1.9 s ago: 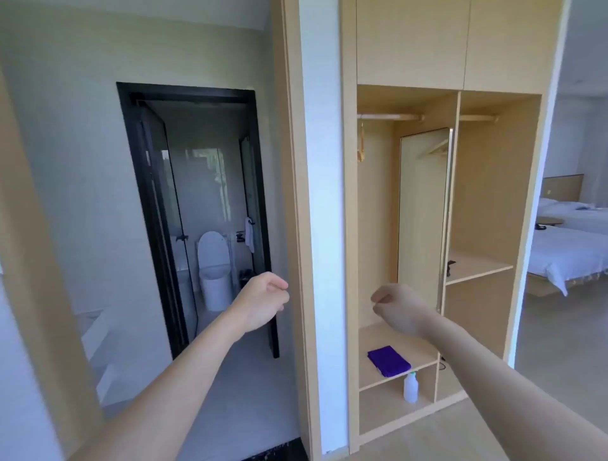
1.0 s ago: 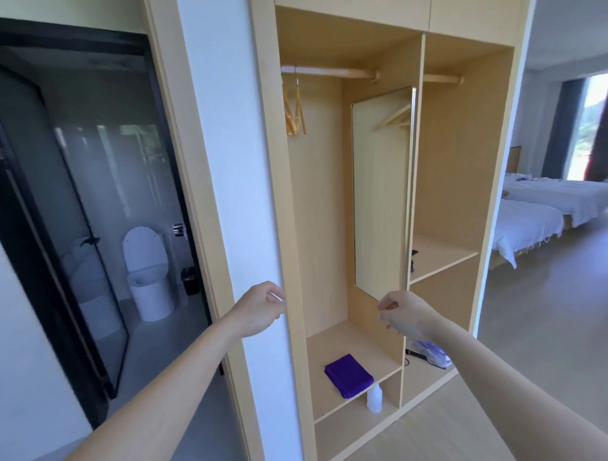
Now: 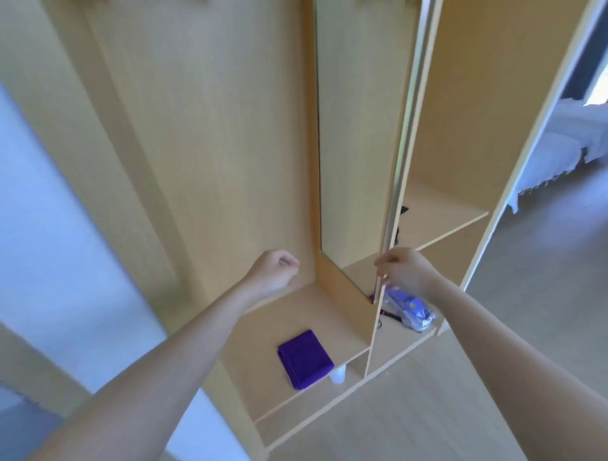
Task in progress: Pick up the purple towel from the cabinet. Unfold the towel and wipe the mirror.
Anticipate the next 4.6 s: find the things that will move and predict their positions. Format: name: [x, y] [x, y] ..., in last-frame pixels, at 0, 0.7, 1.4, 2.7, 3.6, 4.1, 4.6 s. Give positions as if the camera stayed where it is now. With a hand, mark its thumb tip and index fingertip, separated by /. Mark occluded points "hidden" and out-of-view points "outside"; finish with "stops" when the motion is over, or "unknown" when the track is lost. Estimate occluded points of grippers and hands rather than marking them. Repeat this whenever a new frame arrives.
purple towel: [305, 359] [305, 359] [305, 359] [299, 335] [270, 243] [297, 225] [356, 215]
left hand: [292, 270]/[299, 268] [276, 305]/[279, 309] [291, 349]/[294, 357] [290, 342]/[290, 342] [234, 203]/[234, 206] [258, 192]/[255, 194] [338, 187]/[332, 196]
right hand: [385, 267]/[378, 272] [336, 303]/[333, 306] [313, 328]/[312, 334] [317, 331]/[314, 330] [302, 232]/[306, 231] [330, 186]/[323, 189] [383, 177]/[381, 175]

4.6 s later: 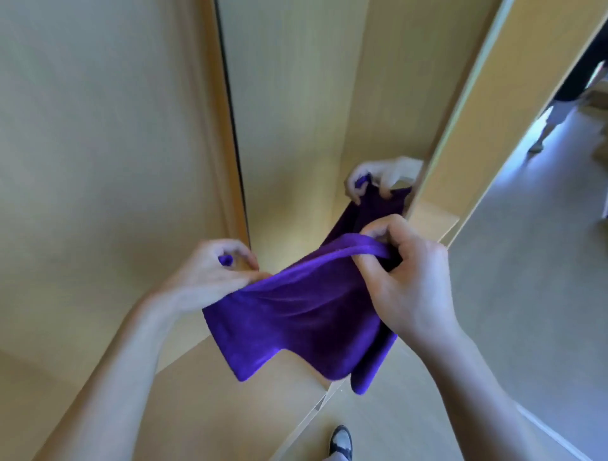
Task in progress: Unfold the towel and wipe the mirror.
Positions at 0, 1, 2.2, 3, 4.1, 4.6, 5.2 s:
purple towel: [309, 309] [333, 320] [460, 428] [439, 314] [414, 308] [473, 251] [434, 229]
tall metal-framed mirror: [337, 114] [317, 135] [407, 153] [303, 100] [271, 113] [301, 84] [301, 84]
left hand: [269, 266]/[259, 267] [283, 273]/[279, 307] [433, 409]/[429, 421] [427, 273]/[428, 318] [407, 270]/[401, 319] [445, 217]/[444, 267] [449, 174]/[458, 79]
right hand: [365, 250]/[362, 248] [366, 248]/[380, 246] [513, 325]/[522, 320] [453, 230]/[472, 230] [456, 228]/[475, 228] [539, 142]/[546, 114] [429, 190]/[446, 134]

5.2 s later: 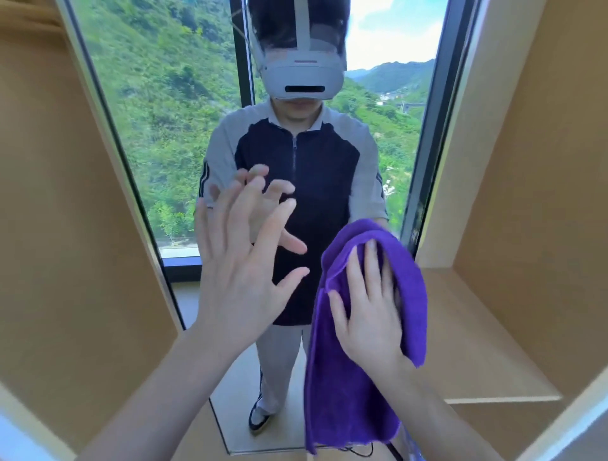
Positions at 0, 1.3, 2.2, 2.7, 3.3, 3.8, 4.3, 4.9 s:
purple towel: [359, 335] [378, 282] [377, 272] [390, 274] [384, 291] [368, 326] [365, 285] [364, 287]
tall metal-framed mirror: [280, 185] [273, 177] [275, 182] [280, 180] [275, 180] [277, 179] [282, 181] [294, 184]
left hand: [300, 269]/[282, 206] [302, 285]/[306, 188] [305, 284]/[307, 190] [306, 285]/[306, 191] [306, 284]/[296, 188] [306, 281]/[294, 191] [292, 288]/[286, 216] [251, 277]/[225, 182]
right hand: [335, 288]/[355, 247] [340, 209]/[396, 150] [345, 197]/[367, 138] [368, 201]/[387, 135] [366, 229]/[378, 173] [335, 285]/[331, 237] [332, 216]/[347, 159] [336, 218]/[345, 157]

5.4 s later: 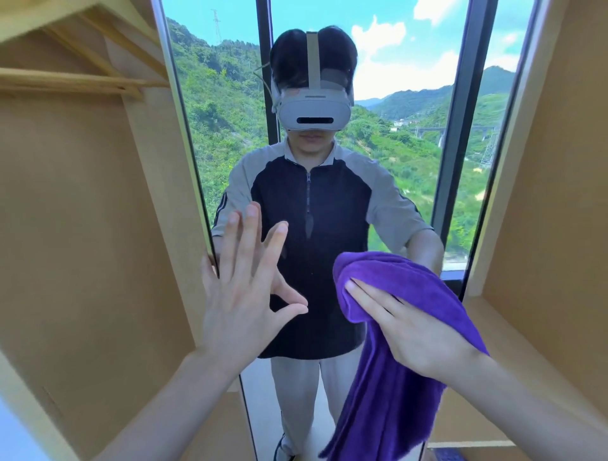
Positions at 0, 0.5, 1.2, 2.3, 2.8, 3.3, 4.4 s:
purple towel: [399, 356] [363, 334] [411, 407] [357, 336] [328, 384] [334, 349] [314, 362]
tall metal-framed mirror: [342, 219] [343, 226] [337, 224] [353, 229] [351, 231] [348, 240] [356, 244]
left hand: [303, 309]/[274, 226] [305, 307]/[267, 221] [297, 297]/[259, 224] [265, 307]/[220, 227] [258, 315]/[215, 232] [255, 321]/[214, 237] [258, 320]/[204, 240]
right hand: [394, 327]/[351, 275] [344, 281]/[304, 229] [395, 378]/[372, 322] [328, 283]/[307, 230] [315, 356]/[282, 315] [309, 292]/[295, 230] [316, 326]/[275, 274]

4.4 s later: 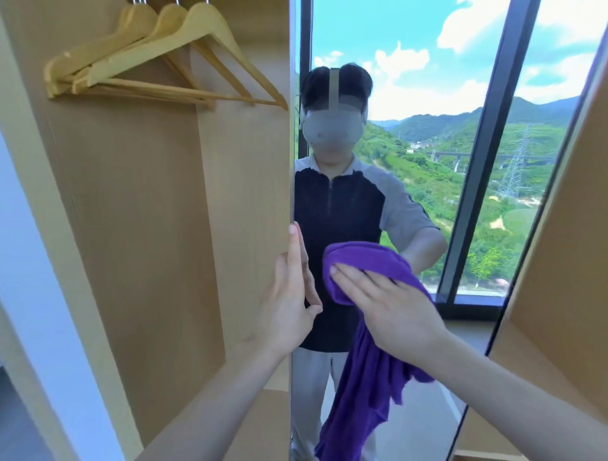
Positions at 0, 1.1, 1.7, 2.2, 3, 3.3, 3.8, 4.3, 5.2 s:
purple towel: [371, 347] [428, 299] [499, 271] [487, 301] [531, 260] [532, 190] [561, 195] [567, 149] [551, 147]
tall metal-framed mirror: [418, 247] [418, 248] [399, 245] [403, 251] [412, 253] [416, 251] [421, 243] [426, 216] [434, 195]
left hand: [319, 307]/[291, 231] [379, 263]/[378, 167] [372, 274]/[396, 187] [372, 273]/[395, 189] [437, 216]/[458, 92] [441, 220]/[453, 95] [466, 203]/[449, 95] [477, 154]/[475, 10] [484, 151]/[476, 14]
right hand: [371, 317]/[340, 268] [405, 234]/[407, 178] [475, 192]/[504, 136] [456, 262]/[459, 210] [501, 188]/[523, 125] [510, 78]/outside [533, 108]/[573, 21] [552, 55]/outside [511, 75]/outside

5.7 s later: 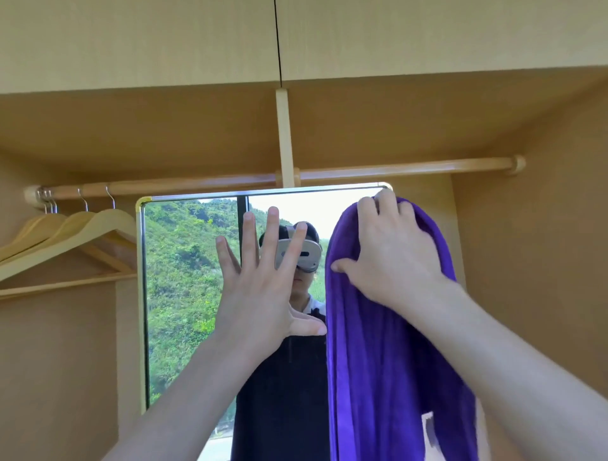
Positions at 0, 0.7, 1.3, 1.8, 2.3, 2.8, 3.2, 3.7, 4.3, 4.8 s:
purple towel: [394, 328] [400, 331] [393, 337] [389, 337] [375, 346] [360, 337] [347, 318] [304, 353] [268, 364] [247, 355]
tall metal-framed mirror: [275, 394] [272, 392] [277, 396] [274, 397] [272, 377] [268, 376] [262, 372] [265, 382] [255, 390] [261, 382]
left hand: [333, 327]/[297, 220] [330, 326]/[296, 219] [332, 325]/[297, 218] [295, 334]/[274, 230] [268, 320]/[253, 215] [269, 318]/[240, 197] [251, 303]/[230, 188] [231, 292]/[209, 188] [177, 309]/[177, 195] [146, 314]/[171, 187]
right hand: [333, 263]/[362, 212] [351, 269]/[380, 224] [359, 277]/[348, 228] [349, 283]/[334, 231] [324, 300]/[287, 261] [306, 283]/[270, 240] [303, 261]/[278, 210] [271, 306]/[233, 259] [229, 309]/[197, 277] [212, 296]/[177, 261]

